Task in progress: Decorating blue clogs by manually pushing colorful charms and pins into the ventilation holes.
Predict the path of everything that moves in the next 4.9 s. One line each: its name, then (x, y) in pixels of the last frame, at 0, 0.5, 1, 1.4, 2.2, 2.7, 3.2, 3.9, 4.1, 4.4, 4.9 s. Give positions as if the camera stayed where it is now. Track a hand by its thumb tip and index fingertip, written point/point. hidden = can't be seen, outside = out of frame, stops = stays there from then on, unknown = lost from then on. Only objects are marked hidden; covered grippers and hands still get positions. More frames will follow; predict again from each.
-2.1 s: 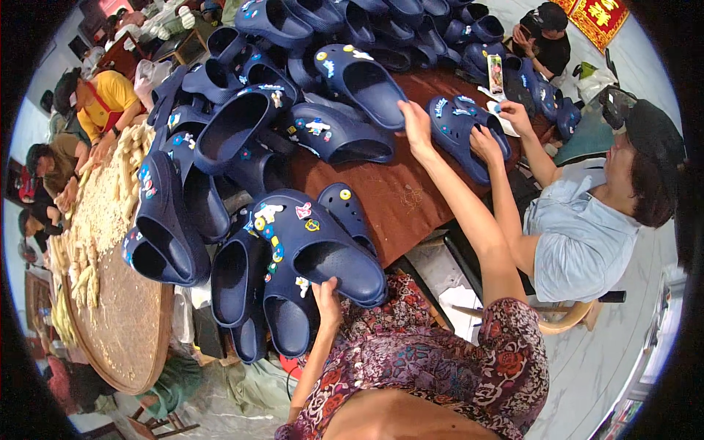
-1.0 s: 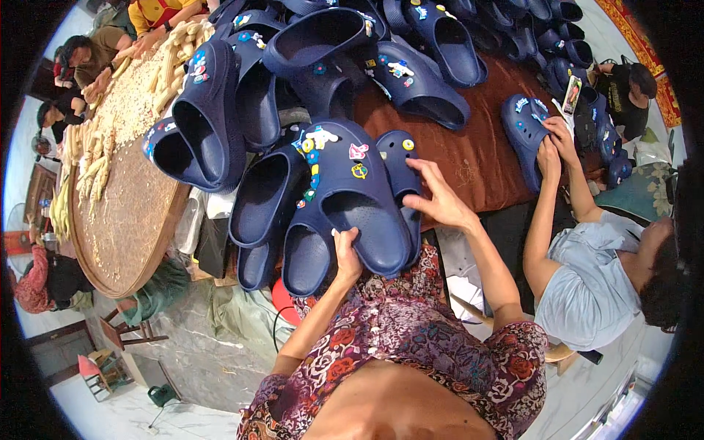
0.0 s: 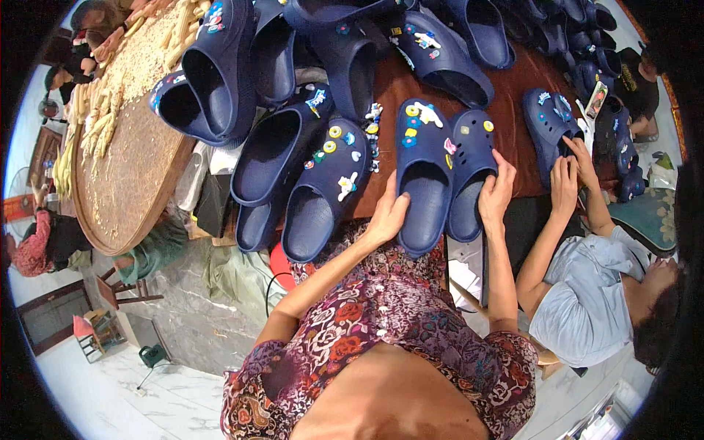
navy clog with many colorful charms: (424, 174) (408, 168) stops
navy clog with few charms: (471, 173) (461, 171) (457, 175) stops
left hand: (405, 194)/(396, 167) (392, 187)/(381, 162) (391, 192)/(375, 160) (389, 186)/(381, 153) (387, 186)/(380, 152) (395, 174)/(391, 137) unknown
right hand: (493, 178)/(494, 151) (485, 176)/(488, 151) (450, 141)/(450, 129) (402, 117)/(393, 100) (398, 116)/(402, 103) (398, 114)/(391, 97) (393, 112)/(392, 101) (395, 114)/(385, 100) (396, 112)/(390, 101) (394, 112)/(391, 100) (414, 116)/(412, 103)

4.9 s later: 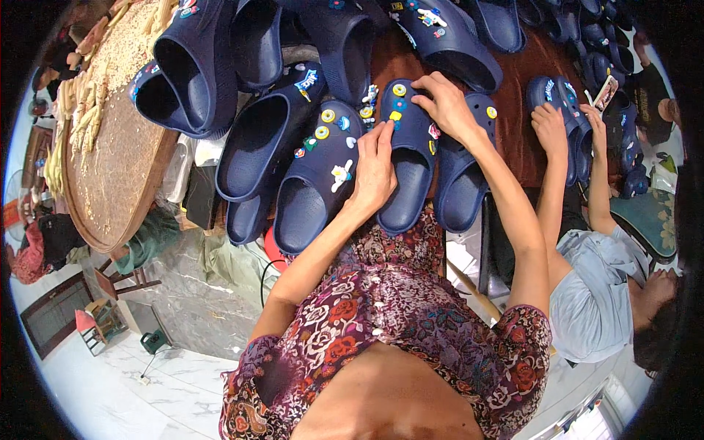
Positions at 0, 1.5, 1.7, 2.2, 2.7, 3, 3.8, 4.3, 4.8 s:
white cartoon dog charm: (419, 93) (380, 86) (373, 98) stops
round yellow charm: (399, 90) (399, 90) (399, 90) (404, 104) (422, 98) (389, 82) stops
left hand: (381, 162)/(389, 122) (381, 174)/(390, 134) (382, 171)/(392, 133) (382, 163)/(399, 130) (382, 163)/(399, 130) (384, 162)/(386, 129) (383, 161)/(391, 137) stops
right hand: (415, 98)/(414, 83) (381, 70)/(379, 64) (397, 78)/(392, 69) (408, 110)/(406, 99) (423, 103)/(420, 92) (390, 86)/(383, 76) (408, 129)/(392, 119) (414, 122)/(402, 102) (400, 120)/(398, 109)

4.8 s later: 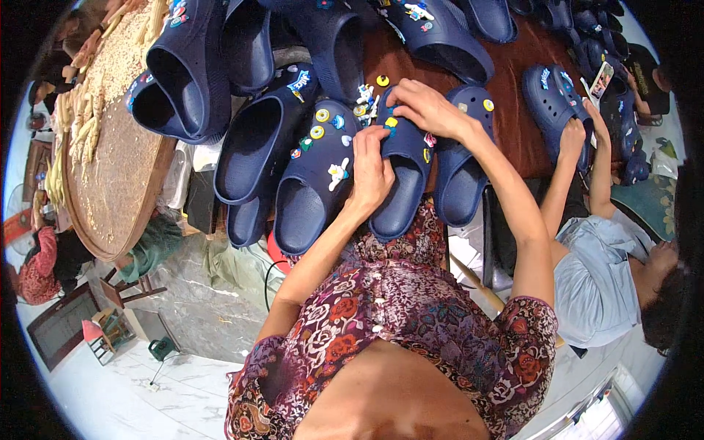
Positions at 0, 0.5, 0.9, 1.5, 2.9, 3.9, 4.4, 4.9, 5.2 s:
blue flower charm: (393, 111) (399, 107) (404, 104) (411, 100) stops
left hand: (378, 159)/(385, 131) (379, 159)/(386, 131) (380, 159)/(387, 131) (379, 159)/(386, 131) (381, 159)/(389, 131) (379, 156)/(386, 131) (367, 153)/(373, 128) stops
right hand: (395, 116)/(393, 105) (397, 115)/(393, 106) (400, 117)/(399, 105) (416, 100)/(412, 93) (417, 105)/(404, 88) (432, 97)/(429, 82) (434, 144)/(432, 126) (432, 137)/(429, 124) (433, 136)/(428, 123)

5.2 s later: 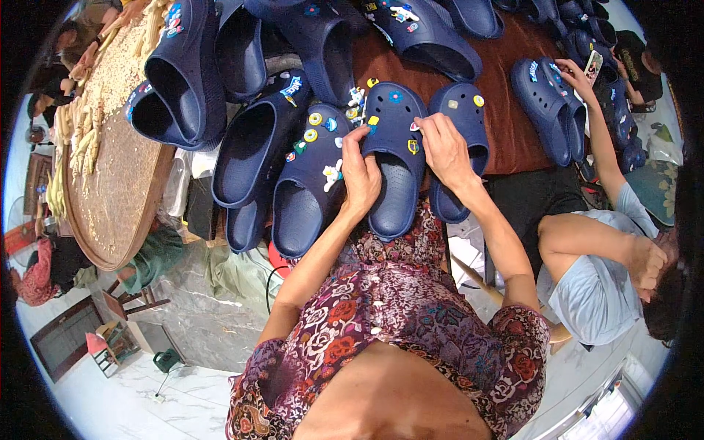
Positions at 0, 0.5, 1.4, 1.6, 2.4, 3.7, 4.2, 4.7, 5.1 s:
navy clog with many colorful charms: (395, 158) (396, 157) (396, 157) (397, 158) (386, 163) (451, 13) outside (440, 10) (440, 10)
navy clog with few charms: (460, 152) (460, 152) (460, 152) (460, 152) (460, 152) (460, 152) (460, 152) (455, 151) (445, 152)
left hand: (364, 156)/(364, 130) (367, 155)/(369, 129) (372, 157)/(374, 128) (373, 159)/(374, 131) (364, 169)/(365, 143) (404, 177)/(406, 161) (434, 186)/(424, 159) (426, 188)/(420, 161) (403, 184)/(405, 167)
right hand: (424, 134)/(418, 122) (413, 135)/(421, 120) (411, 128)/(420, 122) (424, 108)/(430, 102) (433, 94)/(429, 89) (482, 61)/(486, 51) outside (472, 116)/(479, 106) (469, 162)/(477, 136)

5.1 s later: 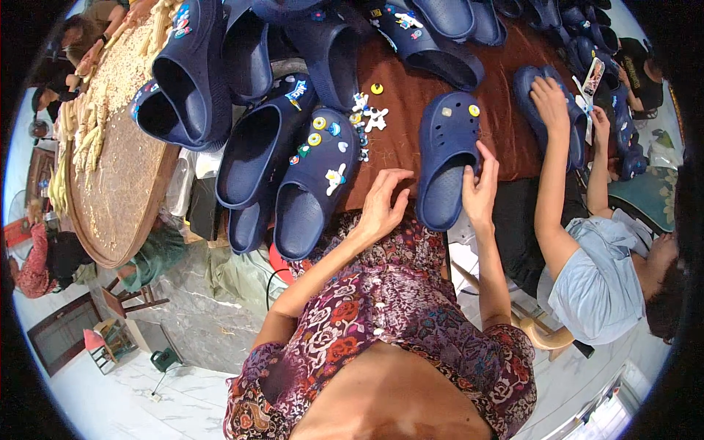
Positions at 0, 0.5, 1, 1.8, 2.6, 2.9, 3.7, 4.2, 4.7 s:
navy clog with few charms: (448, 158) (401, 162) (400, 166) (401, 166) (398, 162) (396, 164) (400, 164) stops
round yellow charm: (376, 89) (376, 89) (376, 89) (399, 104) (394, 158) (399, 160) (394, 158) stops
left hand: (405, 190)/(408, 173) (403, 199)/(410, 186) (409, 170)/(418, 173) (390, 163)/(399, 163) (386, 159)/(400, 156) (392, 157)/(405, 157) (391, 153)/(397, 155) stops
right hand: (471, 169)/(479, 143) (419, 191)/(435, 158) (411, 94)/(411, 89) (400, 107)/(401, 97) (407, 160)/(404, 154) (409, 159)/(407, 152) (415, 155)/(410, 148) (415, 157)/(409, 151) (420, 172)/(421, 156)

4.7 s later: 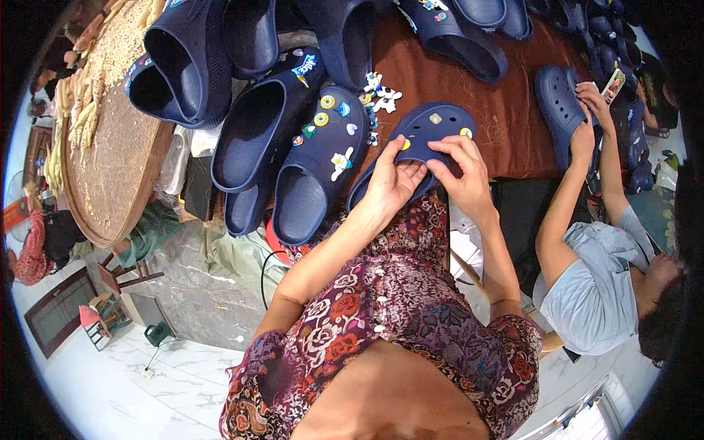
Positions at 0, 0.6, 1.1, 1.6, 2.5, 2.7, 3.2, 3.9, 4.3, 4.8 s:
navy clog with few charms: (416, 152) (415, 147) (408, 147) (403, 153) (410, 147) (409, 148) (409, 148) (409, 147) (410, 146) (425, 133)
pink and white charm: hidden hidden hidden hidden (446, 152) (447, 147) (446, 141) (443, 140) (442, 137) (455, 123)
left hand: (400, 135)/(409, 137) (385, 131)/(397, 133) (422, 146)/(433, 148) (421, 146)/(433, 155) (416, 144)/(432, 158) (416, 141)/(434, 155) (420, 147)/(430, 151) (416, 144)/(431, 150) (398, 145)/(417, 143) (403, 142)/(421, 138)
right hand: (433, 162)/(434, 146) (458, 158)/(459, 147) (458, 140)/(464, 128) (390, 96)/(391, 83) (449, 148)/(446, 144) (449, 148)/(446, 144) (449, 139)/(448, 139) (453, 146)/(453, 140) (443, 147)/(444, 133) (402, 216)/(421, 184)

